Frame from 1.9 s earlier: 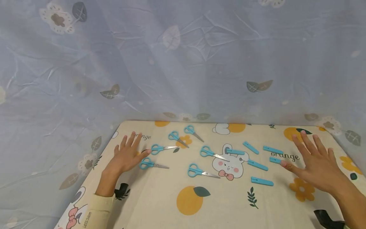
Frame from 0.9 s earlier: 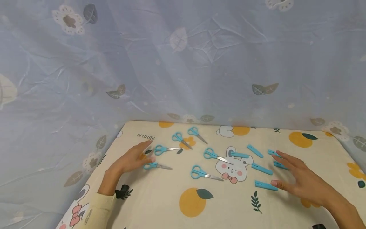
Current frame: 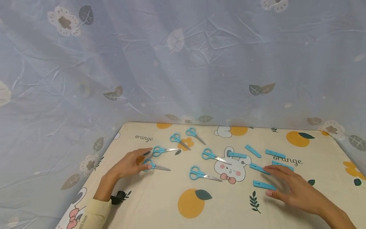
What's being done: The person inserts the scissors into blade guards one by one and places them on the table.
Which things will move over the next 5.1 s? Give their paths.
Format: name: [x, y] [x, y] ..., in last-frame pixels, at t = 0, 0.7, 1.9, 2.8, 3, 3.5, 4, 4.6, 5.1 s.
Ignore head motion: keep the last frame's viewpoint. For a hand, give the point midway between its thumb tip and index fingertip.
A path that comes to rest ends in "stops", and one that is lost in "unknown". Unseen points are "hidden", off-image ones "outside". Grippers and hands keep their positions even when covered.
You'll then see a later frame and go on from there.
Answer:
small blue-handled scissors: [156, 167] [156, 167] [156, 167] [159, 166] [160, 165] [163, 166] [163, 167] [162, 165] [171, 155]
blue plastic blade guard: [264, 186] [264, 186] [264, 187] [264, 184] [263, 184] [262, 184] [262, 181] [260, 179] [257, 169]
left hand: [151, 157] [152, 162] [152, 167] [154, 163] [155, 161] [155, 162] [156, 164] [156, 159] [165, 151]
right hand: [262, 180] [257, 188] [258, 188] [258, 184] [258, 184] [258, 184] [259, 179] [256, 177] [253, 166]

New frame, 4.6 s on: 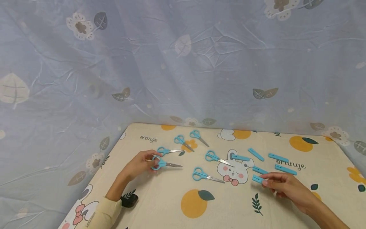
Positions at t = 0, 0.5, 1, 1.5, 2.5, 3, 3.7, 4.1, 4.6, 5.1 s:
small blue-handled scissors: [166, 164] [175, 155] [189, 152] [194, 152] [204, 153] [206, 153] [208, 154] [209, 154] [212, 155] [214, 156]
blue plastic blade guard: [263, 181] [260, 170] [252, 165] [245, 162] [241, 160] [240, 160] [237, 160] [236, 160] [234, 160] [233, 161]
left hand: [160, 159] [170, 151] [183, 148] [188, 148] [198, 148] [200, 149] [203, 150] [204, 151] [206, 152] [208, 152]
right hand: [259, 179] [255, 168] [249, 162] [242, 160] [237, 158] [236, 158] [232, 158] [231, 158] stops

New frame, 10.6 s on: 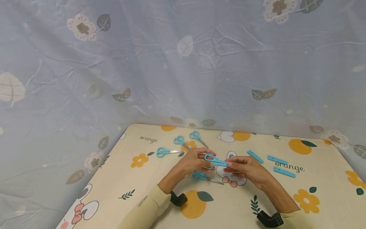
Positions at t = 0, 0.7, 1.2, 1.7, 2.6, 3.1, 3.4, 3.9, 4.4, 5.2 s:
small blue-handled scissors: [218, 162] [216, 163] [209, 162] [193, 159] [173, 163] [171, 166] [170, 166] stops
blue plastic blade guard: [226, 164] [224, 165] [218, 164] [202, 161] [182, 165] [179, 167] stops
left hand: [214, 160] [211, 160] [201, 158] [188, 155] [169, 159] [166, 160] [164, 160] [160, 156] [163, 147] [164, 150]
right hand: [225, 162] [227, 163] [232, 167] [243, 169] [261, 167] [259, 169] [260, 169] [261, 168] [259, 166] [259, 171]

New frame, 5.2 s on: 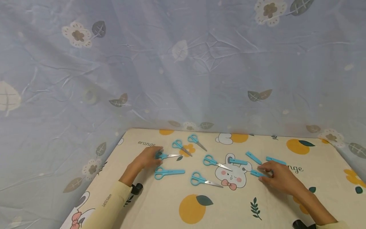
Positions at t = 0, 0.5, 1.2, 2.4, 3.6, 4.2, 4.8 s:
small blue-handled scissors: [168, 156] [168, 156] [167, 157] [165, 156] [172, 154] [183, 152] [190, 151]
blue plastic blade guard: [260, 175] [260, 175] [259, 175] [258, 171] [257, 169] [252, 166] [246, 163]
left hand: [162, 154] [162, 156] [161, 156] [160, 155] [166, 151] [177, 149] [184, 148]
right hand: [257, 173] [258, 173] [257, 175] [258, 171] [255, 168] [251, 165] [246, 162]

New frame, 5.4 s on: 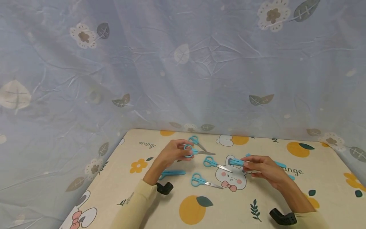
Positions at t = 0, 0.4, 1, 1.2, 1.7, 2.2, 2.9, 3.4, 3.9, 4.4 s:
small blue-handled scissors: [198, 152] [202, 152] [205, 153] [206, 154] [207, 155] [210, 155] [215, 154] [215, 155] stops
blue plastic blade guard: [243, 163] [240, 163] [238, 161] [237, 161] [235, 160] [236, 160] [236, 159] [233, 159] stops
left hand: [193, 148] [197, 149] [199, 150] [200, 150] [201, 151] [205, 151] [209, 151] [209, 152] stops
right hand: [241, 162] [238, 161] [236, 159] [235, 159] [233, 159] [234, 159] [234, 158] [231, 158] stops

